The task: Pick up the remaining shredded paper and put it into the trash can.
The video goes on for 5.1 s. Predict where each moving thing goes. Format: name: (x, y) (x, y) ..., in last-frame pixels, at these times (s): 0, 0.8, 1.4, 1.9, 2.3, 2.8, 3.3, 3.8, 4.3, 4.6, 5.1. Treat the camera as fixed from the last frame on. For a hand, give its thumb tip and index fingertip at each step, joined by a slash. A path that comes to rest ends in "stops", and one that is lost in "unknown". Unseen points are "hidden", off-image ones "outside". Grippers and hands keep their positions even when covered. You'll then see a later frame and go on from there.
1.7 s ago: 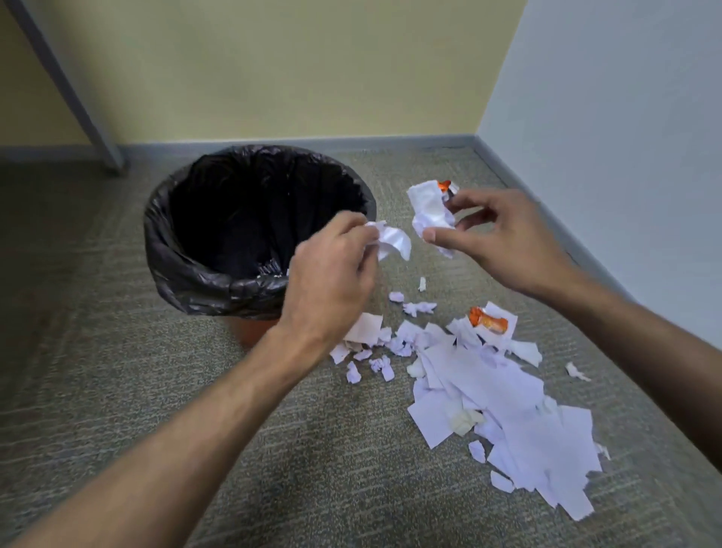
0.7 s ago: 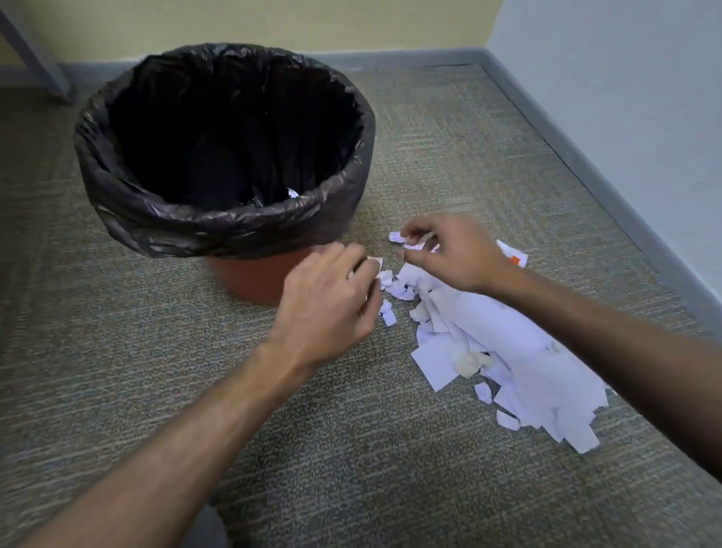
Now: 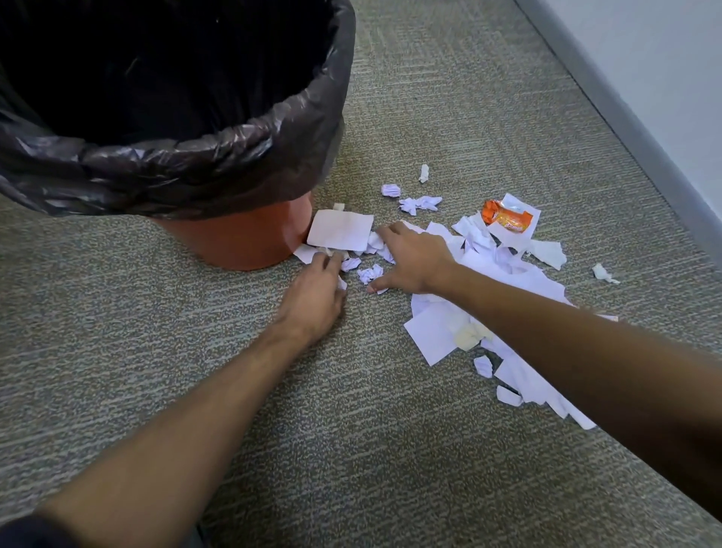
bunch of small paper shreds: (373, 266) (407, 235) hidden hidden hidden hidden hidden hidden hidden hidden hidden
small crumpled paper ball: (342, 284) (371, 232) outside outside outside outside outside outside outside hidden hidden
small white paper strip: (306, 254) (306, 254) (306, 254) (306, 254) (306, 254) (306, 254) (308, 257) (306, 253) (309, 251) (328, 247) outside
left hand: (344, 287)/(342, 247) (368, 232)/(373, 228) outside outside (137, 244)/(121, 221) (124, 281)/(119, 278) (80, 238)/(44, 219) (76, 234)/(81, 236) (173, 303)/(168, 286) (213, 305)/(203, 282) outside
right hand: (366, 289)/(380, 232) (426, 243)/(432, 241) outside (291, 3)/outside (375, 204)/(365, 195) (311, 273)/(318, 253) (312, 260)/(322, 249) (310, 261)/(321, 257) (324, 258)/(334, 261) (337, 246)/(344, 242) outside

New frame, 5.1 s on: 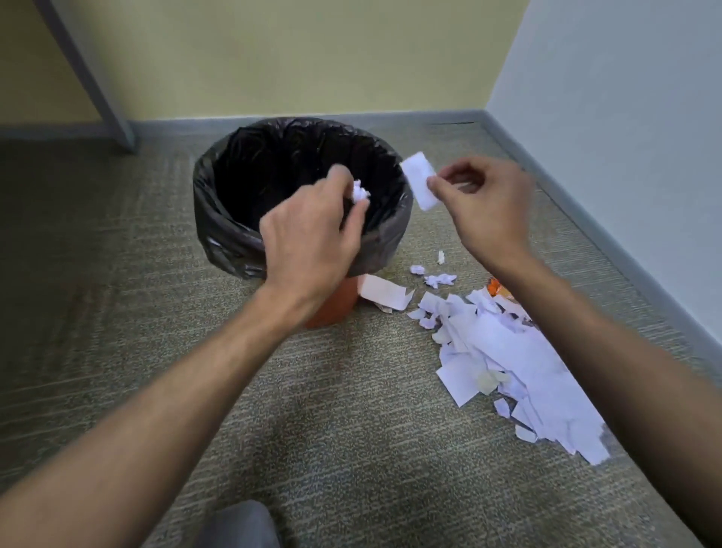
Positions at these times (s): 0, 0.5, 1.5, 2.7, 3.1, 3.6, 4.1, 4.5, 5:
torn white paper sheet: hidden (484, 334) (466, 334) (447, 198) (334, 217) hidden hidden hidden hidden
rectangular white paper sheet: (496, 337) (496, 337) (493, 339) (489, 200) (351, 198) hidden hidden hidden hidden
white paper sheet with tissue: (460, 379) (460, 379) (460, 379) (460, 379) (460, 379) (460, 379) (470, 373) (471, 374) (466, 336)
square white paper sheet: hidden hidden hidden (539, 359) (539, 359) (539, 359) (539, 359) (540, 357) (545, 343)
left hand: (367, 194)/(346, 192) (401, 241)/(388, 228) (469, 338)/(440, 343) (418, 188)/(409, 193) (332, 158)/(303, 161) (445, 316)/(431, 315) (488, 371)/(448, 353) (478, 363)/(463, 362) (463, 329)/(451, 336)
right hand: (432, 175)/(436, 178) (475, 220)/(469, 225) (492, 371)/(508, 340) (519, 227)/(514, 219) (392, 183)/(390, 173) (535, 319)/(531, 316) (508, 391)/(529, 349) (510, 375)/(513, 355) (549, 336)/(543, 332)

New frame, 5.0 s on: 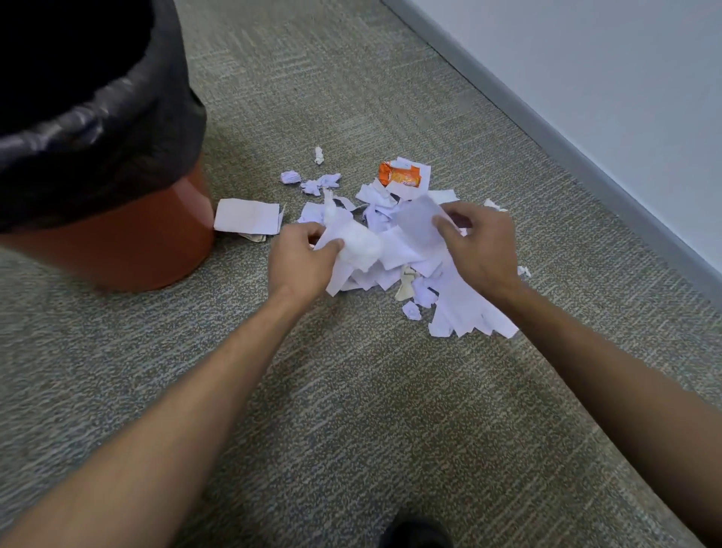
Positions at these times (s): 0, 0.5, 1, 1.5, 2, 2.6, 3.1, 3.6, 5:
white paper sheet with tissue: (349, 244) (228, 78) outside hidden hidden hidden hidden hidden hidden
square white paper sheet: (421, 226) (306, 25) outside hidden hidden hidden hidden hidden hidden
bunch of torn white sheets: hidden (471, 299) (471, 299) (471, 299) (471, 299) (467, 290) (486, 256) (386, 121) hidden
small white paper scraps: (412, 311) (412, 311) (412, 311) (412, 311) (412, 311) (426, 295) (413, 277) (286, 138) hidden
left hand: (340, 236)/(330, 249) (210, 68)/(223, 94) outside (236, 207)/(217, 195) (388, 311)/(376, 300) (409, 302)/(417, 290) (409, 273)/(411, 259) (285, 140)/(285, 123) (339, 306)/(333, 303)
right hand: (441, 216)/(435, 214) (383, 63)/(390, 62) outside (385, 206)/(381, 200) (482, 311)/(495, 281) (454, 312)/(461, 275) (494, 261)/(498, 274) (401, 130)/(421, 161) (463, 303)/(474, 277)

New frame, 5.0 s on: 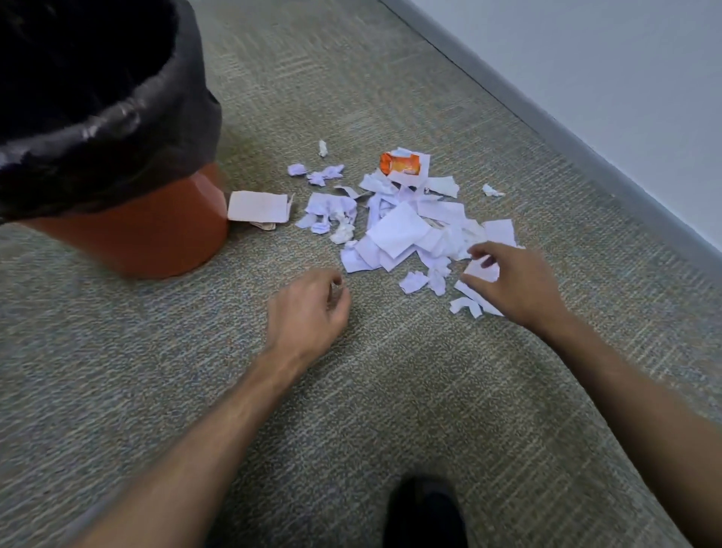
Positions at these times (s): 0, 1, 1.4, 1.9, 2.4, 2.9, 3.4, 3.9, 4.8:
creased white paper sheet: (479, 285) (469, 269) (460, 222) outside (65, 123) hidden hidden hidden hidden
crumpled white paper scrap: (413, 282) (437, 272) (417, 220) (192, 94) (97, 316) (136, 318) (158, 319) (179, 318) outside
crumpled white tissue wad: (342, 232) (342, 232) (342, 232) (342, 232) (342, 232) (342, 232) (342, 232) (330, 228) outside
left hand: (345, 281)/(340, 279) (438, 276)/(426, 271) (412, 221)/(407, 205) outside outside (164, 254)/(165, 247) (187, 336)/(180, 306) (189, 323)/(186, 312) outside
right hand: (461, 277)/(471, 253) (484, 288)/(481, 283) (476, 235)/(476, 246) (302, 29)/(303, 26) outside (320, 202)/(319, 197) (324, 249)/(333, 208) (320, 229)/(320, 225) outside

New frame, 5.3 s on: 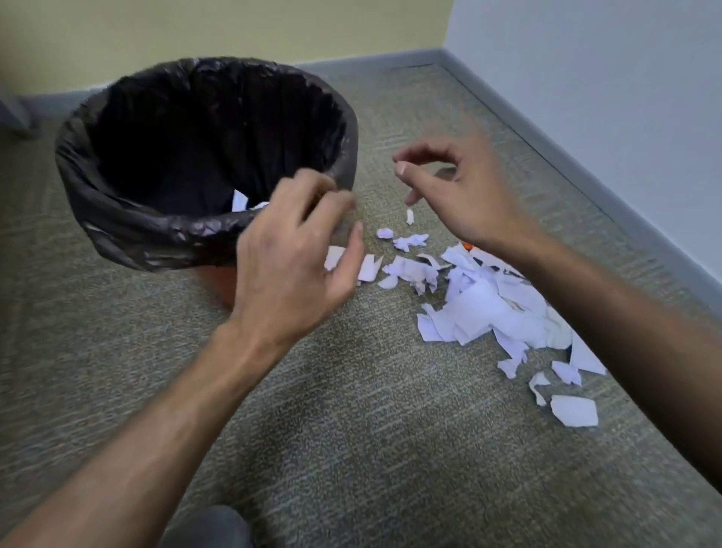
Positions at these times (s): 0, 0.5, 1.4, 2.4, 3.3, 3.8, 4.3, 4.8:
pale rectangular paper piece: (359, 264) (359, 264) (368, 269) (362, 10) hidden hidden hidden hidden
bunch of crumpled white paper: (411, 270) (411, 270) (400, 264) (415, 24) hidden hidden hidden hidden
small white paper piece: hidden hidden hidden (384, 285) (384, 285) (384, 285) (394, 277) (434, 149)
small wad of white scraps: hidden hidden hidden (419, 280) (419, 280) (419, 280) (423, 273) (468, 147)
left hand: (356, 219)/(345, 205) (369, 301)/(363, 283) (347, 269)/(350, 270) (323, 33)/(316, 39) (394, 283)/(388, 271) (379, 292)/(380, 249) (384, 279)/(389, 267) (420, 175)/(422, 173)
right hand: (401, 162)/(394, 161) (434, 294)/(436, 275) (388, 271)/(391, 269) (390, 39)/(392, 30) (426, 251)/(423, 235) (412, 301)/(412, 275) (412, 286)/(411, 276) (447, 174)/(455, 147)

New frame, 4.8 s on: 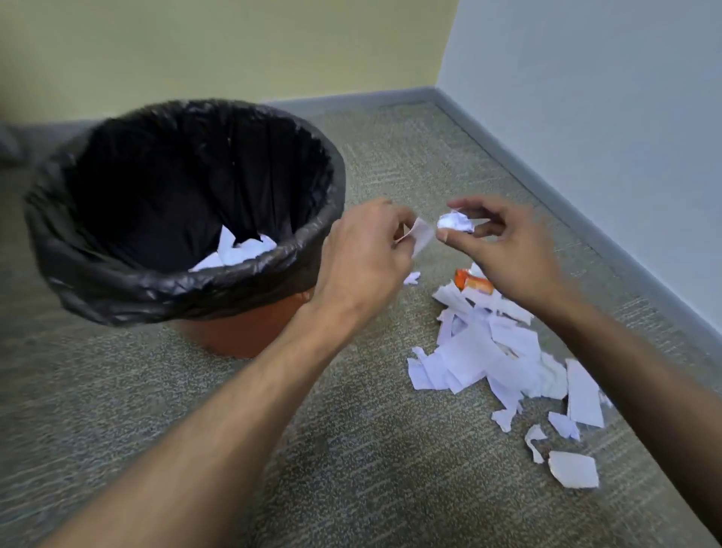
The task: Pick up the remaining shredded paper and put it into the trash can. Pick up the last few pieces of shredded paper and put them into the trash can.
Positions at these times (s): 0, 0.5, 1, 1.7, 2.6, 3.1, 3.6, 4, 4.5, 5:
small white paper piece: (419, 235) (213, 135) hidden hidden hidden hidden hidden hidden hidden hidden
small wad of white scraps: (456, 223) (274, 62) hidden hidden hidden hidden hidden hidden hidden hidden
cream paper scrap: (374, 316) (374, 316) (363, 318) (353, 319) (374, 310) (402, 204) hidden hidden hidden hidden
twisted white paper shreds: (412, 278) (412, 278) (412, 278) (412, 278) (407, 259) (413, 163) (264, 213) hidden hidden hidden
left hand: (410, 232)/(412, 229) (236, 143)/(228, 98) (363, 249)/(356, 244) (357, 322)/(351, 286) (361, 311)/(364, 306) (380, 214)/(391, 201) (259, 192)/(243, 166) (404, 314)/(388, 310) (466, 357)/(437, 345) (462, 366)/(452, 366)
right hand: (438, 230)/(446, 203) (288, 130)/(293, 88) (385, 210)/(383, 201) (390, 293)/(404, 265) (400, 261)/(401, 256) (397, 164)/(395, 150) (284, 142)/(273, 127) (452, 259)/(442, 250) (513, 391)/(520, 350) (504, 384)/(512, 350)

